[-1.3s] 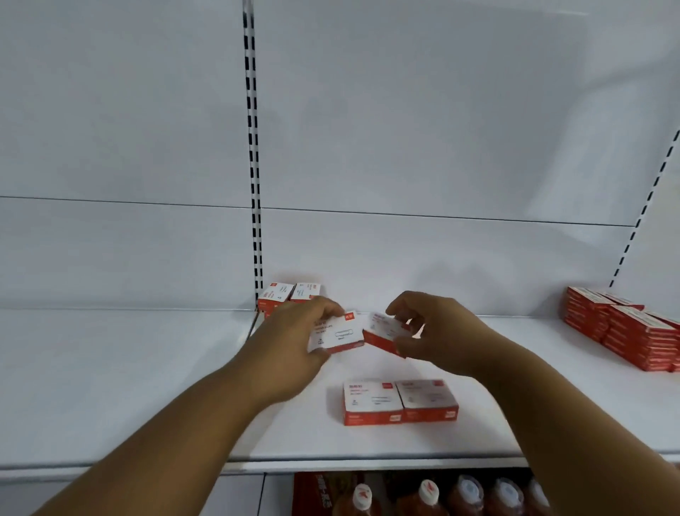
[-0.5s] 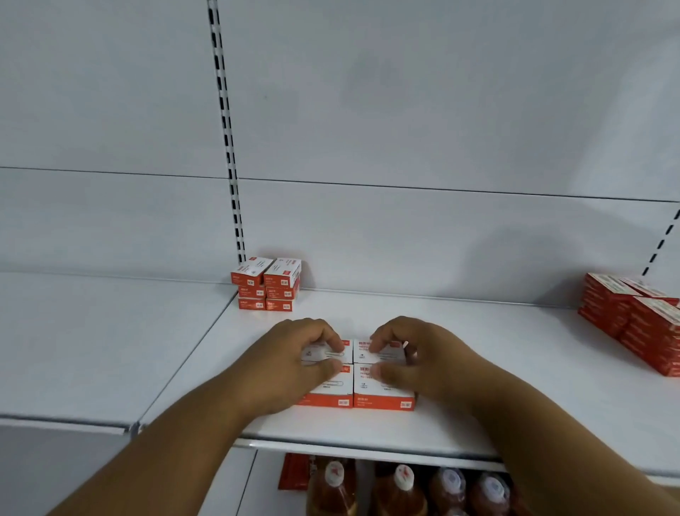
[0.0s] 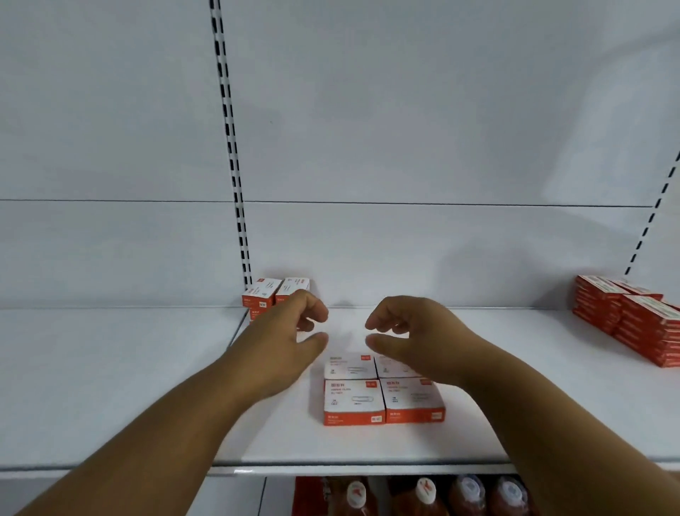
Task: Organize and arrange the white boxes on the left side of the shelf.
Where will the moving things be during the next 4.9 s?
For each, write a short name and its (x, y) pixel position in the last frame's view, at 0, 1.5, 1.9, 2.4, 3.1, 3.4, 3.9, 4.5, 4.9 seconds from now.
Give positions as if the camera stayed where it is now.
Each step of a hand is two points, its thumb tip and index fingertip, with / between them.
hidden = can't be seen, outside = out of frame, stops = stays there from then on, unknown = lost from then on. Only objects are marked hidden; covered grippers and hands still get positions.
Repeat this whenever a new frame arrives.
white and red paper clip box: (261, 291) (303, 310) (345, 338) (346, 346) stops
white and red paper clip box: (292, 287) (371, 313) (393, 340) (392, 346) stops
white and red paper clip box: (257, 313) (257, 313) (257, 313) (257, 313) (266, 298) (266, 274) (325, 313) (345, 324) (347, 328)
white and red paper clip box: (292, 302) (292, 302) (292, 302) (292, 300) (293, 298) (310, 269) (398, 304) (382, 328) (384, 329)
left hand: (329, 332)/(328, 316) (286, 312)/(291, 301) (326, 329)/(333, 324) (329, 310)/(329, 300) (262, 297)/(259, 300) (257, 275)/(255, 259) (312, 304)/(312, 297) (336, 307)/(337, 300) (317, 295)/(323, 288)
right hand: (364, 338)/(367, 327) (376, 308)/(371, 298) (402, 327)/(395, 326) (379, 323)/(380, 313) (285, 298)/(303, 298) (310, 278)/(305, 267) (401, 297)/(398, 294) (390, 315)/(380, 318) (373, 302)/(368, 298)

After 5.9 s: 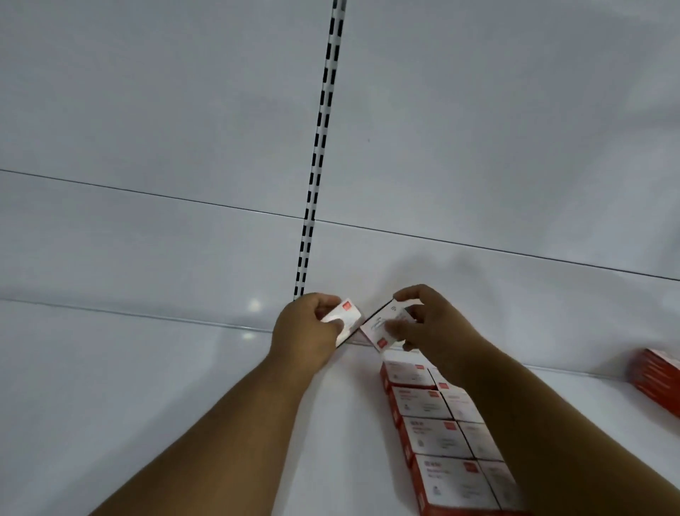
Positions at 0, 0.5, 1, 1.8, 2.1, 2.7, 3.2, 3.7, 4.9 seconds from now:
white and red paper clip box: (420, 403) (420, 403) (420, 403) (420, 403) (420, 403) (420, 403) (420, 403) (420, 403) (435, 411)
white and red paper clip box: (408, 375) (408, 375) (408, 375) (408, 375) (408, 375) (415, 371) (416, 377) (425, 380) (427, 384)
white and red paper clip box: (441, 379) (441, 379) (441, 379) (441, 379) (441, 379) (455, 363) (455, 379) (447, 382) (445, 385)
white and red paper clip box: (343, 320) (409, 343) (412, 344) (422, 351) (422, 357) stops
white and red paper clip box: (386, 325) (468, 335) (465, 346) (443, 351) (445, 361) (439, 359) (439, 359) (439, 359) (444, 365)
left hand: (337, 322)/(338, 299) (387, 331)/(397, 320) (389, 328)/(402, 327) (433, 352)/(437, 333) (430, 354)/(440, 351) (443, 374)/(441, 356) (426, 369)/(436, 355) (435, 368)/(435, 351) (445, 394)/(427, 356)
right hand: (385, 324)/(390, 305) (468, 338)/(472, 325) (460, 323)/(461, 321) (442, 340)/(440, 338) (455, 344)/(466, 354) (475, 347)/(479, 344) (451, 357)/(451, 358) (452, 352)/(442, 333) (466, 374)/(445, 365)

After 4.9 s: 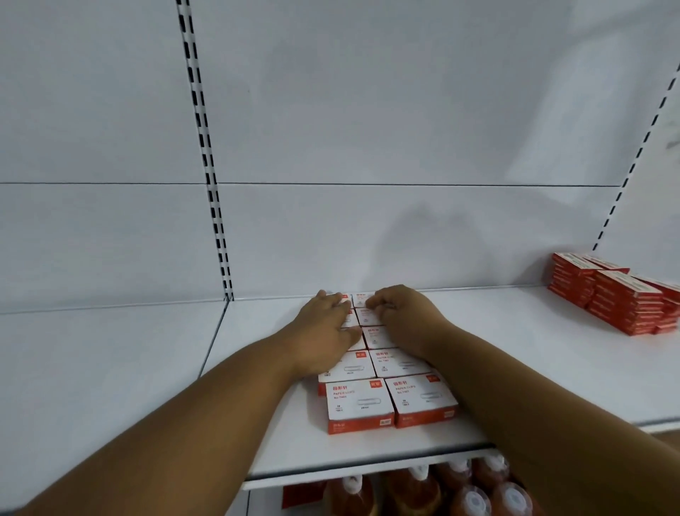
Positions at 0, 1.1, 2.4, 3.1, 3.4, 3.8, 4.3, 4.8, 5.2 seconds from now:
white and red paper clip box: (357, 340) (343, 343) (343, 343) (344, 342) stops
white and red paper clip box: (378, 337) (392, 338) stops
left hand: (362, 323)/(350, 295) (375, 418)/(357, 361) (315, 366)/(321, 355) (325, 335)/(318, 329) (325, 338)/(326, 336) (324, 338)/(328, 336) (320, 314)/(322, 311) (322, 297)/(314, 282) (327, 302)/(324, 294)
right hand: (382, 303)/(367, 300) (412, 422)/(409, 383) (419, 358)/(417, 363) (403, 329)/(406, 332) (401, 335)/(407, 338) (398, 335)/(407, 339) (395, 313)/(391, 317) (388, 297)/(385, 295) (385, 304)/(383, 307)

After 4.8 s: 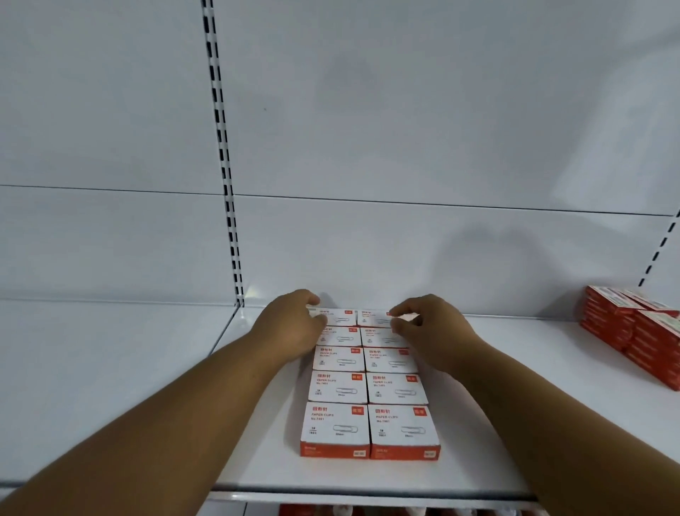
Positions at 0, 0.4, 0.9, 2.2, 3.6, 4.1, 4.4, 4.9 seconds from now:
left hand: (323, 311)/(318, 295) (329, 317)/(328, 308) (350, 426)/(359, 368) (351, 436)/(335, 367) (354, 432)/(331, 362) (323, 337)/(296, 371) (327, 345)/(310, 371) (327, 319)/(310, 335)
right hand: (391, 317)/(389, 315) (388, 324)/(386, 327) (391, 431)/(390, 380) (393, 451)/(395, 385) (384, 453)/(398, 392) (404, 346)/(430, 377) (398, 349)/(419, 375) (393, 322)/(409, 339)

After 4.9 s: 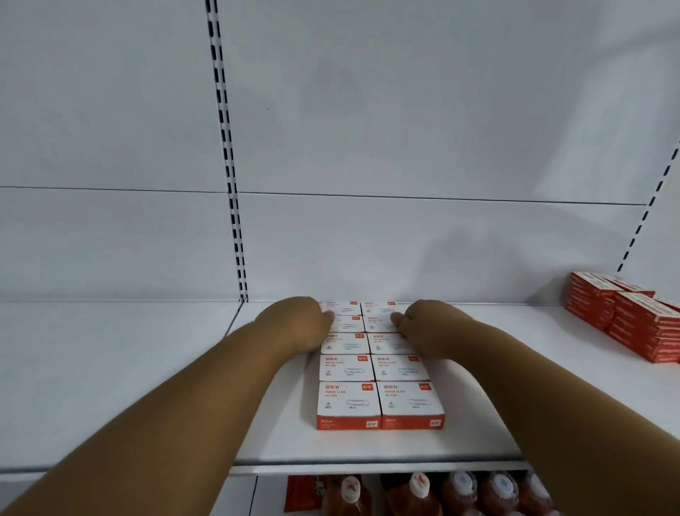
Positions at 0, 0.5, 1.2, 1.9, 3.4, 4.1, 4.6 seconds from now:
white and red paper clip box: (410, 403) (410, 403) (410, 403) (410, 403) (397, 400) (396, 398) (410, 402)
white and red paper clip box: (346, 367) (346, 367) (346, 367) (346, 367) (367, 370) (368, 370) (346, 367)
white and red paper clip box: (399, 367) (399, 367) (399, 367) (399, 367) (380, 372) (380, 371) (399, 366)
left hand: (331, 308)/(315, 325) (331, 313)/(319, 330) (328, 299)/(318, 317) (351, 303)/(356, 296) (382, 421)/(379, 343) (371, 415)/(378, 343) (312, 291)/(322, 295)
right hand: (394, 309)/(409, 326) (393, 313)/(410, 338) (388, 300)/(402, 321) (370, 309)/(368, 302) (382, 418)/(373, 344) (385, 424)/(372, 347) (436, 271)/(413, 294)

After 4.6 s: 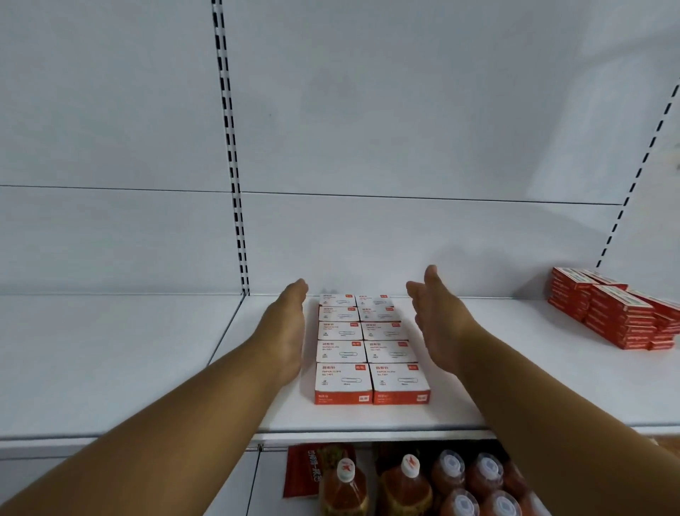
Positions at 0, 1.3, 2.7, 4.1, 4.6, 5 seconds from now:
left hand: (310, 282)/(319, 286) (314, 262)/(315, 274) (329, 269)/(333, 281) (325, 293)/(337, 302) (319, 319)/(336, 315) (323, 316)/(332, 303)
right hand: (424, 264)/(404, 286) (410, 258)/(396, 276) (397, 260)/(374, 277) (405, 278)/(397, 304) (402, 303)/(400, 318) (399, 298)/(399, 324)

